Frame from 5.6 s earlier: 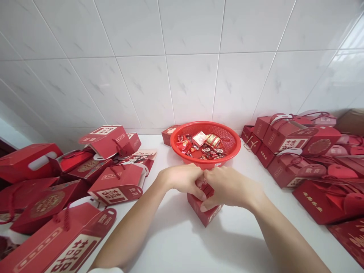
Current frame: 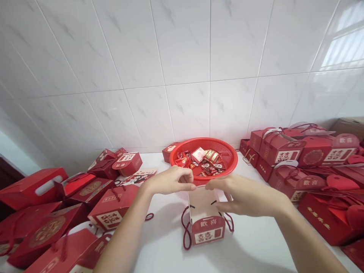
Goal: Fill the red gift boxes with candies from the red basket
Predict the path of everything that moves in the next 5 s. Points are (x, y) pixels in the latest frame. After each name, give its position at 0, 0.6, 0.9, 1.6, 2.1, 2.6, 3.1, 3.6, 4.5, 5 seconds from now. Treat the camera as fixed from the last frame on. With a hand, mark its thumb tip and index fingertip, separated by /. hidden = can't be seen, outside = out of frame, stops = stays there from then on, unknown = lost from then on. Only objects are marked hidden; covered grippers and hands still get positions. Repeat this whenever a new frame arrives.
handful of red wrapped candies: hidden hidden hidden (210, 154) (211, 152) (210, 150) (211, 151) (214, 151) (212, 148) (218, 149)
left hand: (195, 187)/(188, 186) (197, 151)/(194, 151) (198, 166)/(200, 159) (206, 155)/(208, 154) (207, 151)/(205, 152) (207, 147)/(201, 152) (202, 153)/(204, 148) (207, 178)/(206, 173) (207, 152)/(207, 139) (209, 177)/(219, 167)
right hand: (217, 204)/(212, 199) (211, 162)/(210, 164) (209, 165)/(210, 165) (205, 160)/(206, 153) (210, 158)/(210, 151) (211, 156)/(212, 148) (210, 151)/(210, 151) (213, 148)/(215, 145) (212, 147)/(216, 146) (216, 144)/(220, 144)

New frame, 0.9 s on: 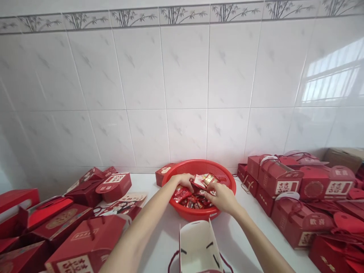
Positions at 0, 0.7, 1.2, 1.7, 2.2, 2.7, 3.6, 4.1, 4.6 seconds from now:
handful of red wrapped candies: hidden (207, 180) (208, 178) (207, 175) (209, 178) (212, 177) (210, 174) (216, 175) (215, 177)
left hand: (194, 193)/(196, 185) (203, 181)/(205, 179) (205, 177)/(202, 178) (205, 172)/(198, 178) (198, 179)/(201, 173) (204, 210)/(203, 203) (205, 178)/(205, 163) (206, 209)/(217, 195) (204, 191)/(210, 188)
right hand: (206, 193)/(207, 194) (202, 187)/(203, 178) (207, 185)/(208, 176) (208, 182)/(210, 174) (207, 177)/(208, 177) (211, 174)/(212, 170) (209, 173)/(214, 172) (214, 170)/(218, 170) (215, 171)/(219, 171)

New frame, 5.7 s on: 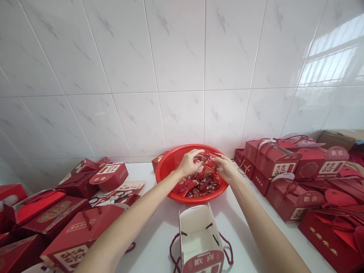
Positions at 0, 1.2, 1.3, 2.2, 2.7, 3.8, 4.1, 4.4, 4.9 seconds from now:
handful of red wrapped candies: (210, 161) (210, 162) (210, 162) (210, 162) (208, 161) (197, 252) stops
pink and white candy packet: hidden hidden hidden (194, 161) (193, 151) (206, 167) (210, 163) (210, 169) (201, 172)
left hand: (203, 162)/(206, 153) (191, 160)/(190, 161) (190, 172)/(193, 168) (189, 167)/(193, 167) (189, 155)/(192, 155) (202, 174)/(202, 171) (207, 182)/(208, 173) (206, 185)/(209, 181) (195, 177)/(198, 174)
right hand: (210, 158)/(214, 156) (209, 159)/(212, 156) (209, 159)/(212, 156) (210, 159)/(213, 155) (208, 157)/(208, 152) (204, 161)/(202, 162) (211, 156)/(208, 158) (217, 151)/(214, 164) (216, 158)/(215, 163)

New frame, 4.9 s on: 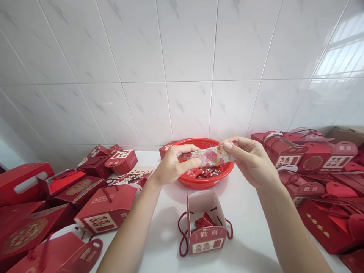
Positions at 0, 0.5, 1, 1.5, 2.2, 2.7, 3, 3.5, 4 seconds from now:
pink and white candy packet: (209, 156) (204, 149) (196, 155) (196, 156) (197, 158) (197, 157) stops
left hand: (203, 160)/(205, 159) (195, 143)/(193, 137) (191, 138)/(190, 141) (192, 137)/(192, 142) (197, 141)/(196, 146) (198, 143)/(198, 147) (196, 144)/(196, 142) (200, 147)/(198, 147) (200, 148)/(196, 151)
right hand: (224, 143)/(223, 149) (223, 146)/(221, 149) (210, 164)/(210, 165) (209, 174)/(202, 169) (206, 178)/(204, 177) (204, 169)/(202, 170) (202, 167)/(204, 171) (206, 168)/(205, 164) (206, 167)/(206, 164)

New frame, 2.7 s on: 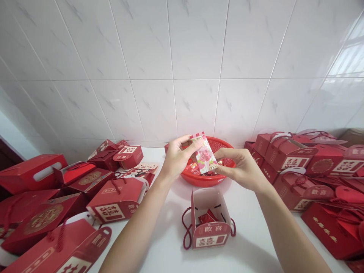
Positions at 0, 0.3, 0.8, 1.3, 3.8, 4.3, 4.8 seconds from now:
left hand: (206, 140)/(205, 144) (204, 141)/(203, 139) (207, 144)/(204, 144) (207, 145)/(203, 148) (198, 194)/(209, 199) (209, 194)/(215, 202) (210, 192)/(208, 200)
right hand: (210, 166)/(208, 166) (209, 164)/(210, 167) (213, 165)/(211, 161) (213, 163)/(212, 161) (215, 213)/(212, 222) (214, 218)/(215, 212) (218, 219)/(221, 215)

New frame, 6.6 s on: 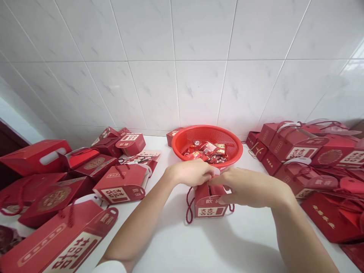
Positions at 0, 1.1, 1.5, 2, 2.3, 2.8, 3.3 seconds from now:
left hand: (209, 177)/(208, 185) (213, 183)/(220, 164) (211, 184)/(207, 178) (210, 186)/(207, 188) (205, 187)/(197, 186) (205, 188)/(197, 184) (206, 186)/(205, 180)
right hand: (225, 197)/(227, 200) (228, 195)/(237, 196) (226, 191)/(235, 189) (222, 192)/(228, 187) (229, 189)/(231, 192) (225, 196)/(225, 184) (220, 173)/(217, 169)

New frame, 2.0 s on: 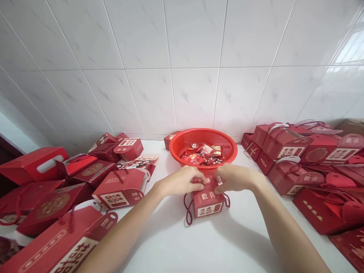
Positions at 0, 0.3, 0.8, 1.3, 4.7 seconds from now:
left hand: (206, 186)/(203, 189) (202, 188)/(195, 187) (202, 189)/(194, 185) (203, 186)/(202, 181) unknown
right hand: (218, 192)/(224, 187) (225, 188)/(226, 192) (221, 195)/(221, 184) (214, 173)/(212, 170) outside

